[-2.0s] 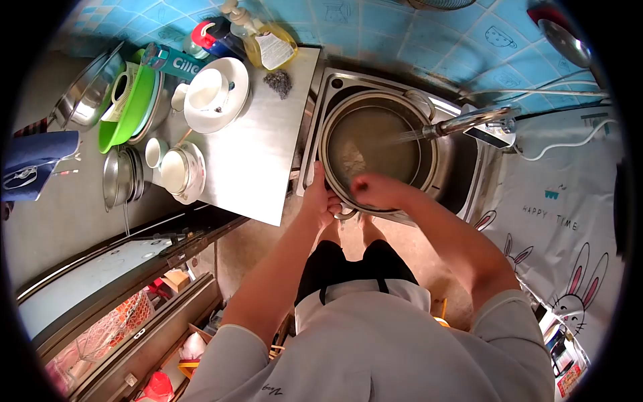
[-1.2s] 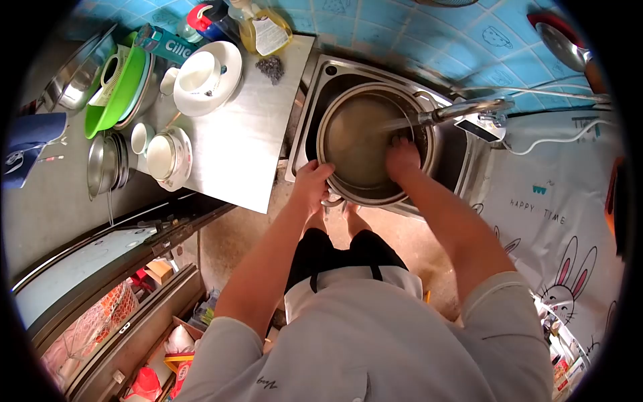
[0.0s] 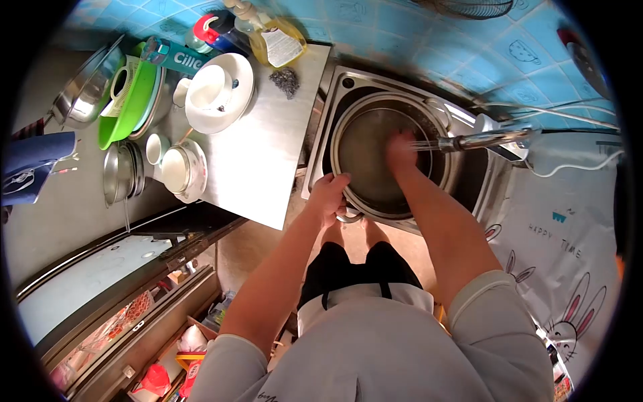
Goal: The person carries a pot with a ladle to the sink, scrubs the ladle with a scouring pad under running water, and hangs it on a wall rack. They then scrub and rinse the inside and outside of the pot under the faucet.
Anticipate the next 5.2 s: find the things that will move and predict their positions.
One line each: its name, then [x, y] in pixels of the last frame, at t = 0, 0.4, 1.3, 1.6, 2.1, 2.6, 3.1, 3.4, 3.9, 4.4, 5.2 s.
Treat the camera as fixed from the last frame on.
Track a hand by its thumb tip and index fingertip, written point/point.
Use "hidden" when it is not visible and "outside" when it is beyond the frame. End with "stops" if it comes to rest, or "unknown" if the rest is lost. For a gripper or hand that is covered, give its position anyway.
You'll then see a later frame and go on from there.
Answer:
large steel pot: [390, 157] [389, 157] [396, 150] [396, 148] [393, 153] [392, 149] [402, 155] [401, 155] [403, 157] [404, 161] [405, 155]
steel wool scouring pad: hidden hidden [406, 128] [358, 124] [398, 106] [423, 114] hidden hidden hidden hidden hidden
left hand: [347, 176]/[348, 181] [345, 178]/[345, 183] [356, 174]/[354, 178] [360, 173]/[357, 177] [357, 178]/[356, 183] [366, 174]/[356, 174] [377, 178]/[362, 175] [379, 180]/[365, 179] [380, 183]/[362, 179] [382, 186]/[371, 186] [364, 180]/[357, 178]
right hand: [391, 143]/[392, 140] [384, 187]/[382, 182] [416, 120]/[417, 122] [364, 113]/[367, 109] [398, 98]/[402, 99] [419, 132]/[419, 124] [430, 170]/[432, 169] [427, 167]/[428, 157] [423, 182]/[428, 171] [426, 207]/[421, 200] [401, 164]/[405, 160]

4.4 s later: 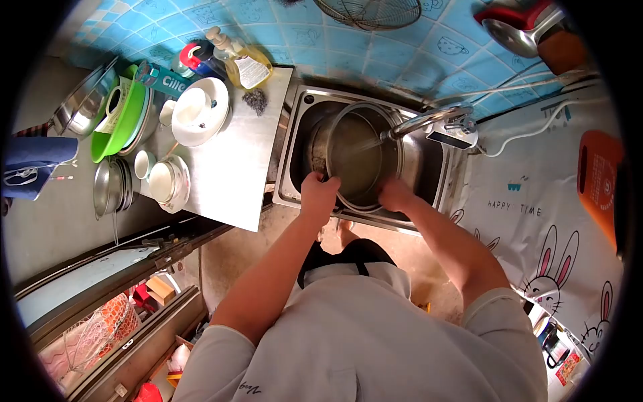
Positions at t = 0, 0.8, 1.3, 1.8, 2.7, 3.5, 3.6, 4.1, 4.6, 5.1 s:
large steel pot: [355, 157] [356, 152] [351, 151] [351, 148] [350, 144] [332, 115] [333, 113] [341, 137] [352, 145] [341, 141]
steel wool scouring pad: hidden hidden hidden hidden [415, 192] [408, 194] [409, 193] [410, 193] [354, 170] hidden
left hand: [337, 179]/[329, 182] [322, 176]/[316, 175] [318, 178]/[315, 174] [321, 176]/[318, 172] [339, 165]/[330, 159] [322, 185]/[309, 166] [323, 183]/[310, 167] [328, 173]/[313, 157] [327, 171]/[320, 168] [317, 173]/[309, 169]
right hand: [384, 199]/[380, 194] [360, 166]/[364, 163] [314, 169]/[311, 165] [317, 137]/[318, 130] [417, 193]/[420, 183] [412, 195]/[414, 188] [413, 194]/[415, 187] [415, 194]/[416, 186] [356, 172]/[351, 165] [331, 176]/[330, 172]

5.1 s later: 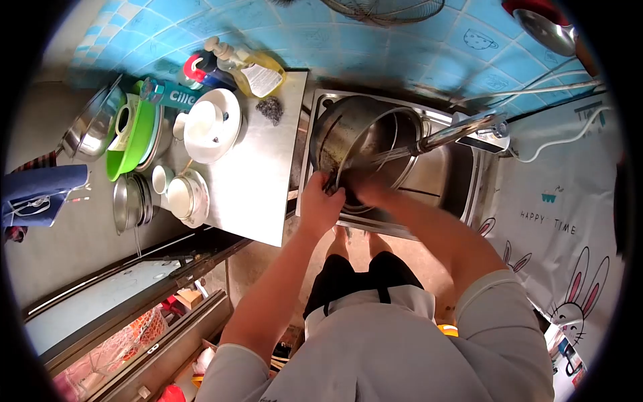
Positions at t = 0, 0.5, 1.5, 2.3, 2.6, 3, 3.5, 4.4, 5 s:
large steel pot: [365, 152] [367, 150] [366, 158] [343, 150] [362, 144] [370, 144] [369, 149] [379, 150] [380, 149]
left hand: [340, 189]/[331, 184] [342, 184]/[331, 178] [351, 129]/[343, 136] [349, 219]/[347, 212] [340, 198]/[336, 197] [343, 192]/[337, 192] [342, 191]/[335, 183] [352, 160]/[345, 166] [346, 163]/[342, 166]
right hand: [355, 187]/[354, 182] [372, 176]/[373, 171] [377, 221]/[377, 198] [325, 171]/[328, 160] [349, 152]/[331, 150] [363, 189]/[363, 176] [385, 173]/[384, 163] [379, 175]/[382, 169] [373, 185]/[375, 181]

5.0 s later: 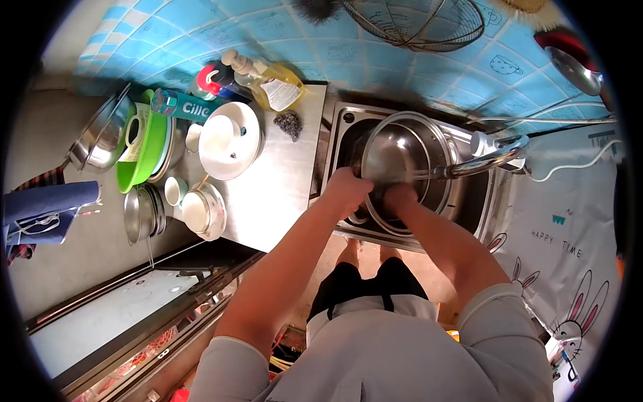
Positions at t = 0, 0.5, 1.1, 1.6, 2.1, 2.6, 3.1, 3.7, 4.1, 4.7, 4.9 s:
large steel pot: [403, 172] [405, 180] [406, 181] [406, 180] [406, 181] [405, 179] [406, 179] [405, 179] [398, 179] [387, 176] [391, 176]
steel wool scouring pad: hidden [404, 146] [371, 161] [372, 154] [408, 146] [368, 171] [391, 143] [426, 142] [433, 144] [410, 134] hidden
left hand: [370, 186]/[366, 188] [367, 194]/[362, 195] [366, 200]/[363, 200] [367, 204]/[364, 204] [370, 203]/[367, 202] [367, 199]/[365, 197] [371, 200]/[368, 199] [376, 203]/[370, 205] [399, 195]/[391, 197] [390, 183]/[379, 180] [391, 184]/[383, 181]
right hand: [391, 201]/[393, 196] [400, 159]/[403, 151] [381, 156]/[377, 158] [370, 162]/[360, 165] [405, 173]/[405, 154] [366, 170]/[361, 168] [399, 129]/[396, 128] [423, 146]/[432, 141] [429, 155]/[433, 150] [405, 159]/[404, 146] [395, 193]/[401, 187]

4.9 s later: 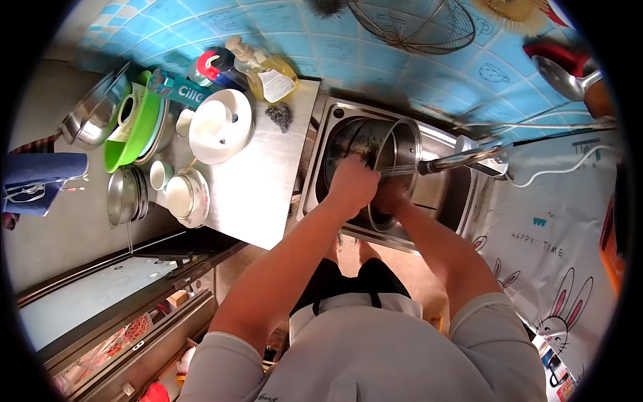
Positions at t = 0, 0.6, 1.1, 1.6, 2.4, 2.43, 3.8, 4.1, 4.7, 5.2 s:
large steel pot: [377, 169] [378, 175] [381, 177] [383, 179] [385, 176] [384, 176] [387, 181] [382, 183] [398, 217] [411, 219]
steel wool scouring pad: hidden hidden hidden hidden hidden hidden hidden hidden [477, 210] [485, 240]
left hand: [376, 176]/[368, 174] [365, 186]/[357, 178] [362, 193]/[355, 190] [358, 193]/[347, 192] [357, 185]/[344, 184] [357, 186]/[344, 184] [356, 180]/[345, 182] [354, 171]/[347, 179] [334, 186]/[333, 192] [370, 192]/[380, 185]
right hand: [378, 192]/[384, 187] [362, 212]/[362, 213] [387, 206]/[390, 205] [396, 178]/[394, 175] [371, 168]/[378, 166] [371, 161]/[376, 158] [402, 191]/[403, 185] [425, 187]/[428, 183] [480, 199]/[478, 194] [480, 243]/[488, 229]

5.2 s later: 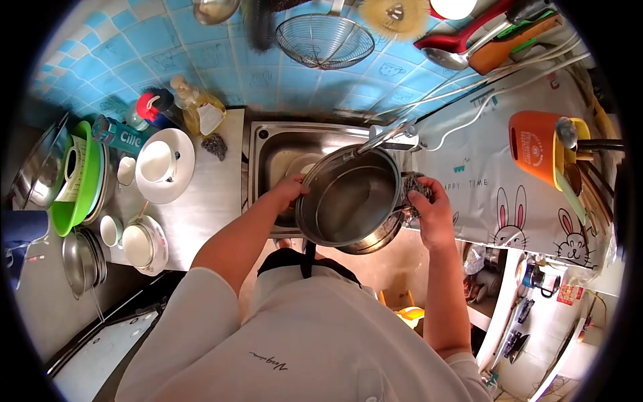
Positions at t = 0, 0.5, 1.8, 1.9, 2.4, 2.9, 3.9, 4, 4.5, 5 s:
large steel pot: [351, 199] [360, 181] [348, 178] [350, 179] [344, 195] [350, 192] [327, 204] [321, 203] [297, 192] [310, 192]
steel wool scouring pad: [415, 190] [416, 214] [365, 212] [364, 221] [409, 185] [421, 179] [390, 196] [380, 196] hidden hidden
left hand: [309, 192]/[315, 184] [330, 144]/[324, 147] [341, 206]/[345, 212] [337, 210]/[338, 213] [298, 206]/[292, 209] [313, 178]/[307, 194] [286, 166]/[281, 175] [282, 165]/[277, 172] [304, 106]/[302, 107] [340, 85]/[337, 91]
right hand: [411, 193]/[415, 183] [410, 218]/[418, 206] [362, 213]/[361, 203] [362, 222]/[358, 213] [414, 178]/[407, 177] [422, 174]/[417, 171] [384, 195]/[385, 193] [371, 198]/[372, 197] [328, 209]/[326, 212] [309, 214]/[309, 221]

